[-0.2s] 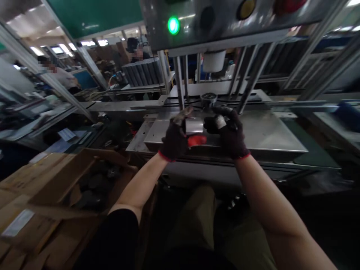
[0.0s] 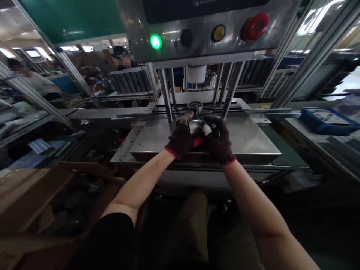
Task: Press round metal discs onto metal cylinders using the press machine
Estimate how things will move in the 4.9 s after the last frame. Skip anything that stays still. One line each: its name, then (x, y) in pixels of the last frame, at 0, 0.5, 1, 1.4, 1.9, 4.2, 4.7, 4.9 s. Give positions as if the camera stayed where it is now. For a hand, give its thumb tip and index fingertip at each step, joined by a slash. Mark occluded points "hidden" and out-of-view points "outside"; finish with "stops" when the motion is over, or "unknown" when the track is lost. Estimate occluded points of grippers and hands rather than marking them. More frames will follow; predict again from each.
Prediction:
black marker pen: (214, 127) (219, 146) (220, 145) (219, 143) (221, 144) hidden hidden hidden
right hand: (204, 123)/(204, 120) (203, 141)/(202, 139) (206, 139)/(203, 135) (204, 139)/(202, 134) (207, 138)/(204, 134) (232, 123)/(231, 116) stops

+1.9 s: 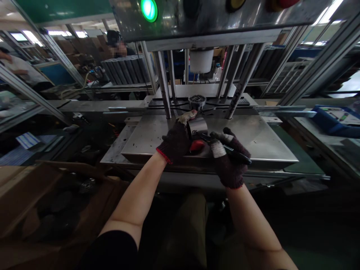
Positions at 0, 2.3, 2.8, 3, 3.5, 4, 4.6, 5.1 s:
metal cylinder: (197, 128) hidden hidden hidden (197, 93) (198, 94) stops
right hand: (210, 140)/(208, 136) (239, 123)/(238, 114) (240, 123)/(237, 114) (240, 123)/(237, 114) (238, 124)/(235, 115) (235, 125)/(231, 120) (230, 128)/(232, 120) (228, 131)/(229, 121)

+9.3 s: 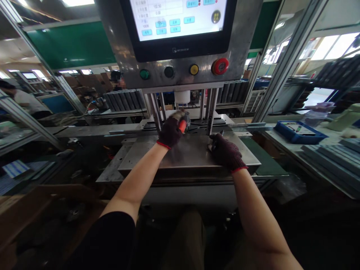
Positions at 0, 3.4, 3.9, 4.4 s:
right hand: (209, 146)/(210, 138) (209, 147)/(212, 140) (186, 142)/(185, 140) (193, 147)/(190, 139)

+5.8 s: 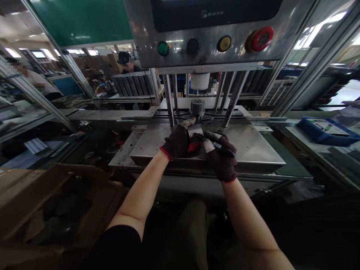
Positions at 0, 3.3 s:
metal cylinder: (194, 134) (227, 130)
black marker pen: (217, 146) (246, 115)
left hand: (200, 142)/(197, 126) (202, 134)/(200, 119)
right hand: (204, 141)/(202, 135) (220, 135)/(230, 119)

